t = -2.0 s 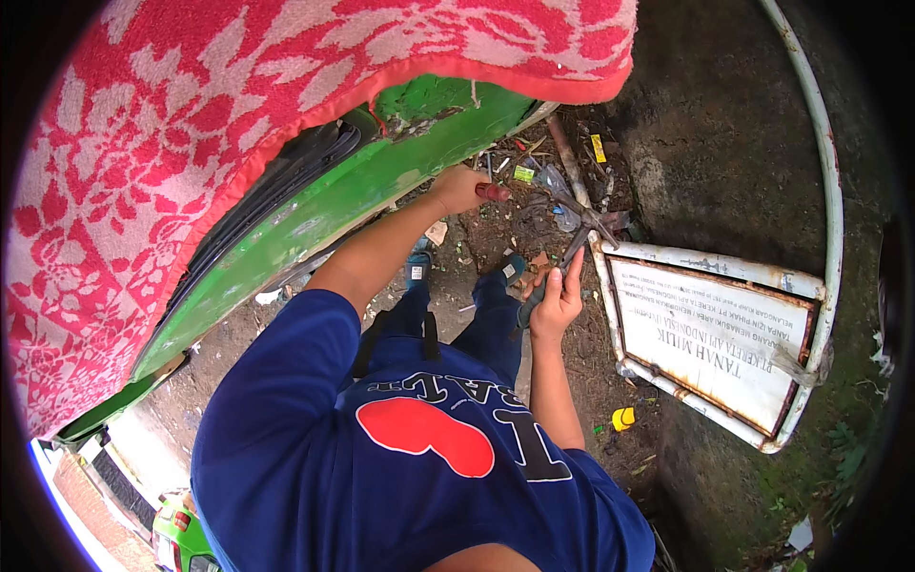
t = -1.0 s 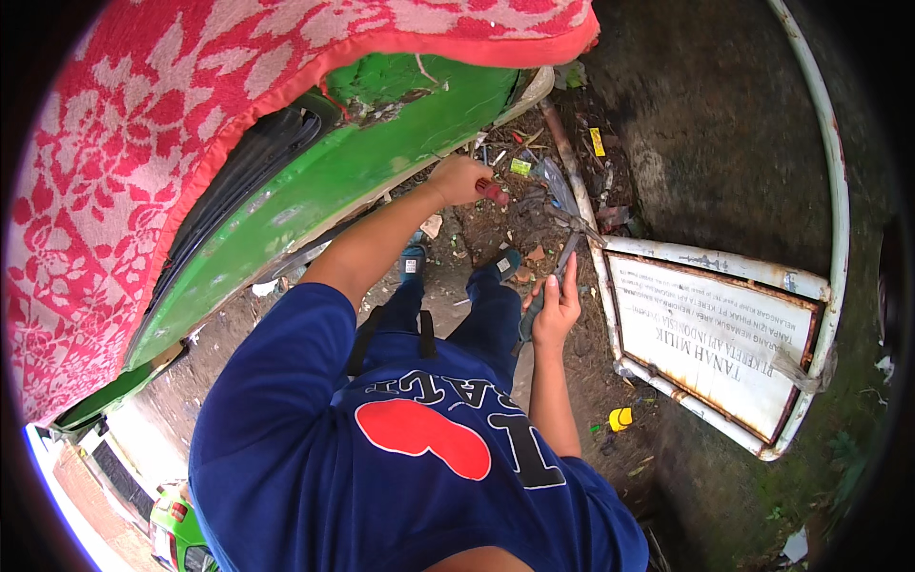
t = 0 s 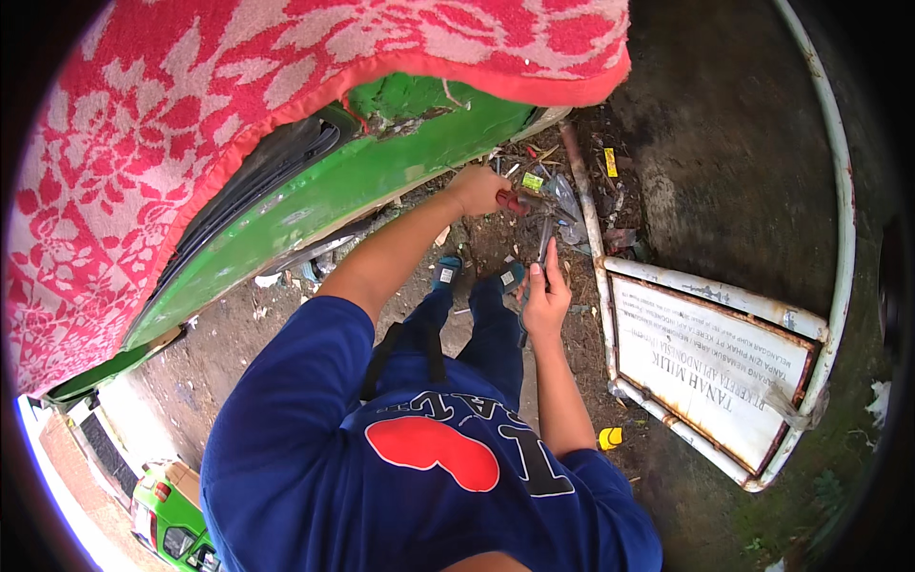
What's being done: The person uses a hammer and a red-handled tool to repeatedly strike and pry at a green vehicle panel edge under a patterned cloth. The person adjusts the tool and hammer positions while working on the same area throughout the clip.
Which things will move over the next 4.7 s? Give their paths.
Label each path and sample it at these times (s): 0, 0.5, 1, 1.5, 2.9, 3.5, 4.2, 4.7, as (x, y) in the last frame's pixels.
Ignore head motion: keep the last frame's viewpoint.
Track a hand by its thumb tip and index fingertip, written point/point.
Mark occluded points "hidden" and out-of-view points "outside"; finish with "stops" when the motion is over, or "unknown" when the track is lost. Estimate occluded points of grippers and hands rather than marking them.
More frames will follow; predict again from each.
metal hammer with gray grip: (542, 249) (536, 245) (552, 268) (514, 243) (554, 262) (559, 254) (559, 256) (557, 263)
red-handled screwdriver: (506, 199) (501, 178) (497, 175) (490, 156) (514, 195) (516, 193) (476, 206) (472, 225)
left hand: (500, 206)/(495, 199) (508, 187)/(496, 181) (503, 183)/(492, 177) (500, 164)/(492, 163) (509, 200)/(495, 197) (512, 196)/(500, 195) (468, 211)/(465, 207) (474, 223)/(470, 217)
right hand: (543, 273)/(561, 246) (527, 259)/(547, 234) (537, 280)/(560, 259) (509, 259)/(520, 235) (545, 272)/(564, 251) (558, 258)/(576, 237) (554, 262)/(572, 239) (550, 273)/(569, 248)

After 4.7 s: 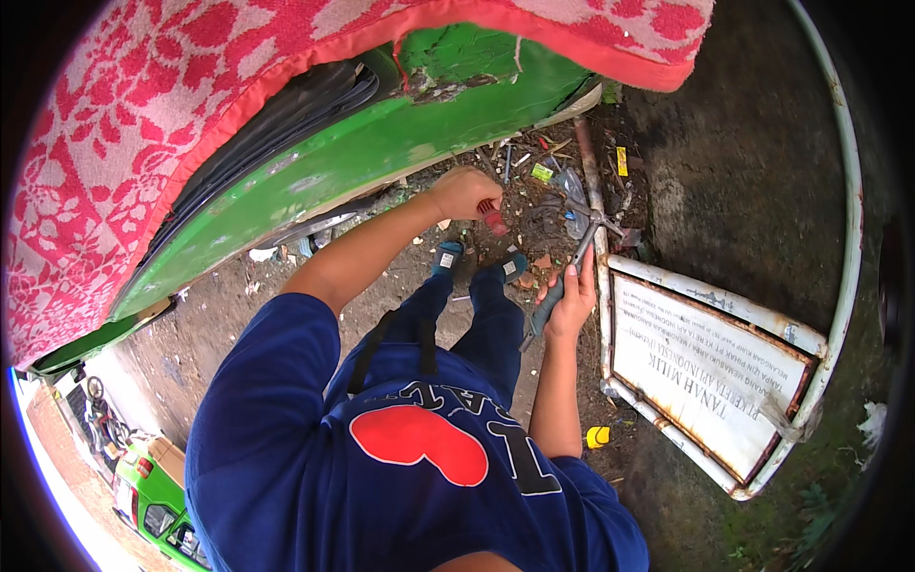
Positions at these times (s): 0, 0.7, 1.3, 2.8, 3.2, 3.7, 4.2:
metal hammer with gray grip: (575, 259) (544, 259) (535, 274) (482, 270) (493, 269) (498, 272) (515, 275)
red-handled screwdriver: (489, 213) (471, 208) (459, 217) (456, 196) (459, 196) (454, 196) (457, 215)
left hand: (491, 211)/(488, 205) (479, 209)/(468, 200) (465, 217)/(456, 210) (466, 190)/(458, 187) (471, 195)/(462, 191) (460, 197)/(451, 191) (466, 204)/(456, 199)
right hand: (568, 269)/(587, 245) (533, 276)/(551, 246) (527, 293)/(541, 262) (488, 294)/(484, 269) (488, 296)/(491, 270) (498, 290)/(502, 266) (510, 294)/(519, 265)

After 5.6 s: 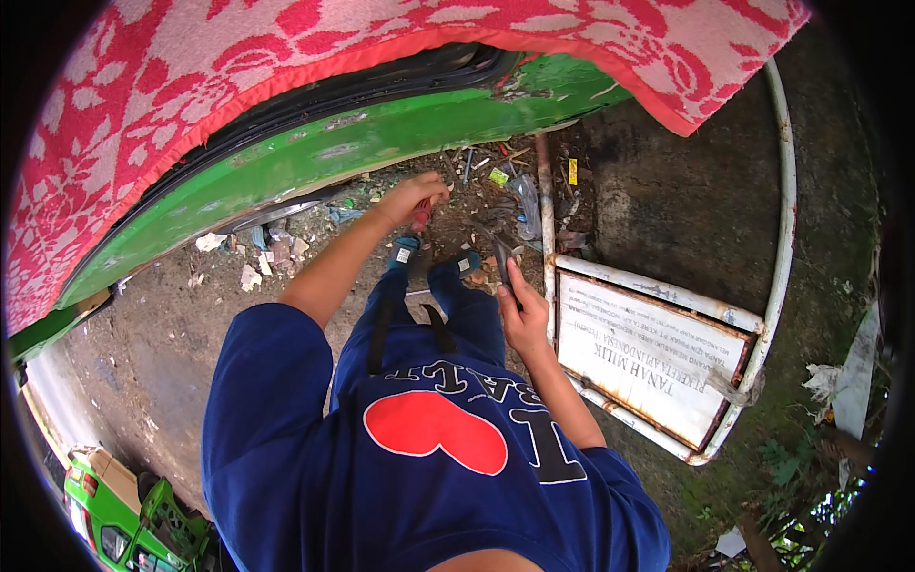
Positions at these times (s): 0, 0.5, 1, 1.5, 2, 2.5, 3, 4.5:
metal hammer with gray grip: (503, 263) (492, 258) (463, 239) (476, 245) (479, 251) (452, 259) (478, 246) (470, 243)
red-handled screwdriver: (423, 209) (425, 208) (420, 191) (425, 199) stops
left hand: (431, 204)/(445, 200) (440, 197)/(449, 193) (435, 177)/(437, 180) (433, 197)/(441, 195) (434, 198)/(445, 190) (448, 172)/(448, 181) (438, 191)/(441, 194) (443, 188)/(444, 190)
right hand: (503, 288)/(509, 259) (494, 282)/(496, 252) (484, 268)/(467, 240) (489, 273)/(485, 246) (489, 277)/(486, 249) (478, 278)/(463, 258) (486, 267)/(481, 240) (487, 267)/(481, 240)

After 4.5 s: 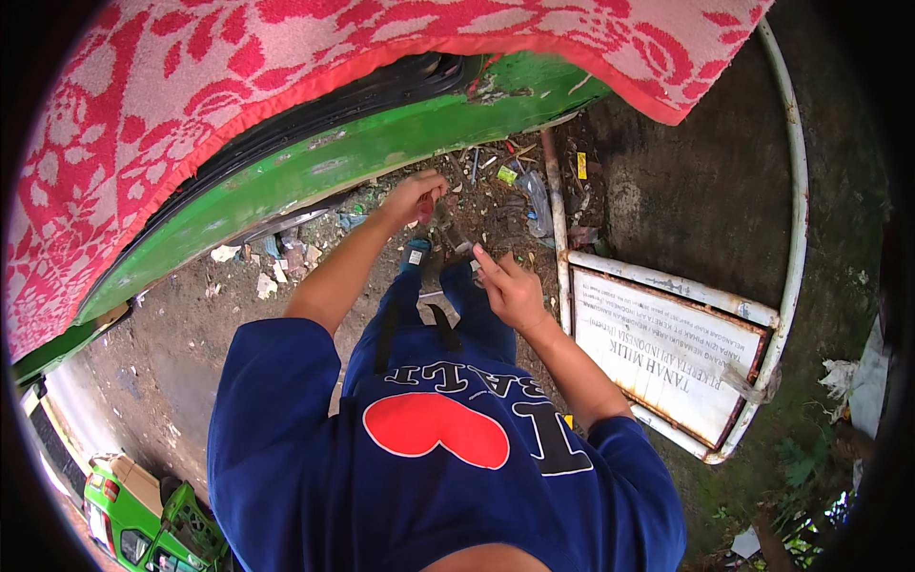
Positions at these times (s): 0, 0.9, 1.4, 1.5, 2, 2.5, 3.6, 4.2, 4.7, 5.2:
metal hammer with gray grip: (466, 252) (513, 273) (551, 298) (551, 300) (555, 291) (559, 273) (546, 256) (571, 239) (575, 241) (568, 256)
red-handled screwdriver: (425, 204) (448, 217) (482, 211) (483, 208) (493, 200) (506, 189) (521, 180) (498, 190) (511, 194) (516, 186)
left hand: (440, 196)/(441, 198) (448, 206)/(465, 196) (481, 203)/(502, 195) (482, 204)/(501, 194) (487, 198)/(503, 187) (502, 194)/(505, 185) (513, 183)/(509, 178) (490, 190)/(490, 184) (503, 192)/(505, 183) (508, 184)/(506, 175)
right hand: (485, 275)/(476, 248) (507, 293)/(513, 267) (542, 312)/(555, 292) (543, 316)/(555, 296) (547, 306)/(558, 286) (553, 281)/(565, 261) (546, 257)/(555, 240) (570, 242)/(577, 225) (574, 246)/(581, 230) (561, 261)/(571, 243)

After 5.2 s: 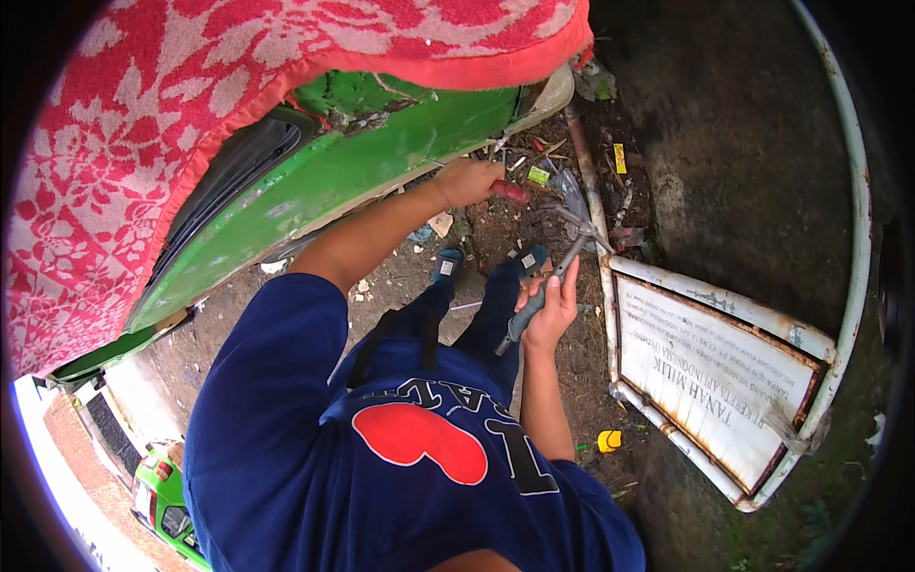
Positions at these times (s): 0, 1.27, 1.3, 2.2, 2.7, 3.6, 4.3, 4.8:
metal hammer with gray grip: (559, 269) (531, 254) (526, 250) (568, 263) (557, 262) (551, 241) (579, 234) (606, 225)
right hand: (547, 276)/(566, 253) (527, 265)/(543, 238) (528, 267)/(545, 241) (550, 262)/(569, 238) (552, 273)/(567, 249) (553, 248)/(568, 227) (577, 246)/(589, 222) (604, 234)/(609, 206)

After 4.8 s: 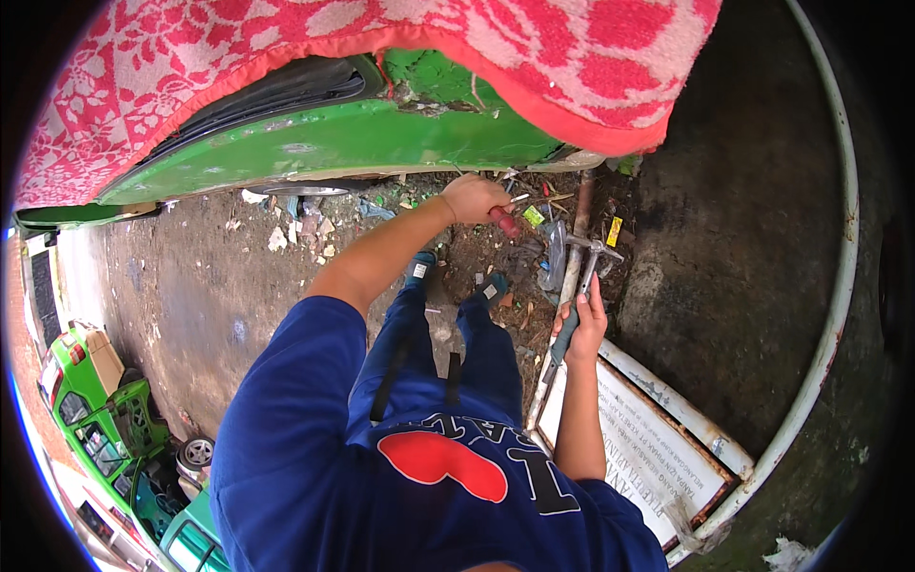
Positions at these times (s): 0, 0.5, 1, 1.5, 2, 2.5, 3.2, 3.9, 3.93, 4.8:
metal hammer with gray grip: (583, 287) (544, 291) (522, 301) (517, 304) (531, 305) hidden hidden (515, 254) (514, 253) (540, 292)
red-handled screwdriver: (500, 217) (459, 233) (415, 223) (414, 195) (451, 169) (450, 170) (460, 182) (452, 192) (452, 193) (470, 221)
left hand: (502, 216)/(496, 209) (474, 229)/(462, 220) (434, 219)/(437, 204) (419, 200)/(424, 185) (454, 179)/(456, 165) (448, 180)/(446, 169) (455, 189)/(464, 169) (448, 192)/(465, 163) (447, 193)/(464, 162) (490, 217)/(468, 209)
right hand: (579, 295)/(593, 273) (542, 299)/(562, 275) (516, 311)/(541, 288) (511, 310)/(536, 287) (522, 314)/(547, 293) unknown

